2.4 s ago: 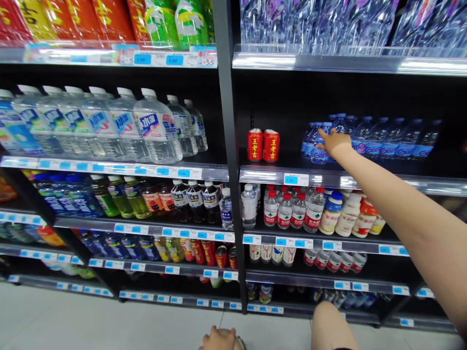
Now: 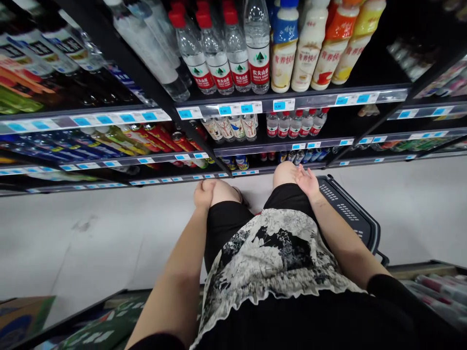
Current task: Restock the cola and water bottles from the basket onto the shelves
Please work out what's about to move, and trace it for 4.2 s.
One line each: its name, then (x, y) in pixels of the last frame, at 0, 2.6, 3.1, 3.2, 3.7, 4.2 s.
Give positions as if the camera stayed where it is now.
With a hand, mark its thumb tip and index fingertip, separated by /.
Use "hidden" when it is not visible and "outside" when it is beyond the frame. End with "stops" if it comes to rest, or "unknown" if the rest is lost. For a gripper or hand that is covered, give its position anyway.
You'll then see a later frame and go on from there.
small Ganten water bottle with blue label: hidden hidden hidden hidden (323, 198) (307, 191)
left hand: (213, 182)/(202, 180) (209, 175)/(204, 173) (218, 172)/(213, 169) (222, 173)/(216, 169) (213, 179)/(208, 176) (206, 185)/(202, 182)

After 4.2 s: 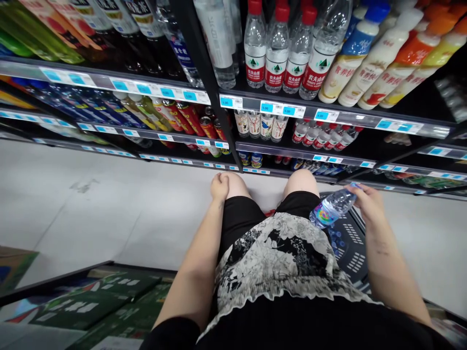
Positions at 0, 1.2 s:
small Ganten water bottle with blue label: (333, 207) (343, 214)
right hand: (348, 187)/(348, 186) (344, 202)/(355, 198)

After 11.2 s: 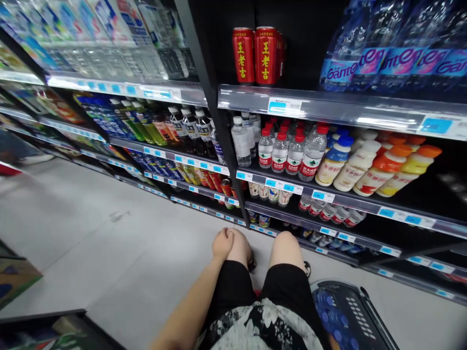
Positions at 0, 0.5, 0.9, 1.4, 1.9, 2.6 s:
small Ganten water bottle with blue label: hidden hidden hidden (354, 325) (345, 325) (327, 307)
left hand: (230, 232)/(228, 229) (227, 234)/(225, 229) (226, 236)/(224, 230) (221, 238)/(219, 231) (219, 238)/(216, 232) (217, 238)/(214, 233)

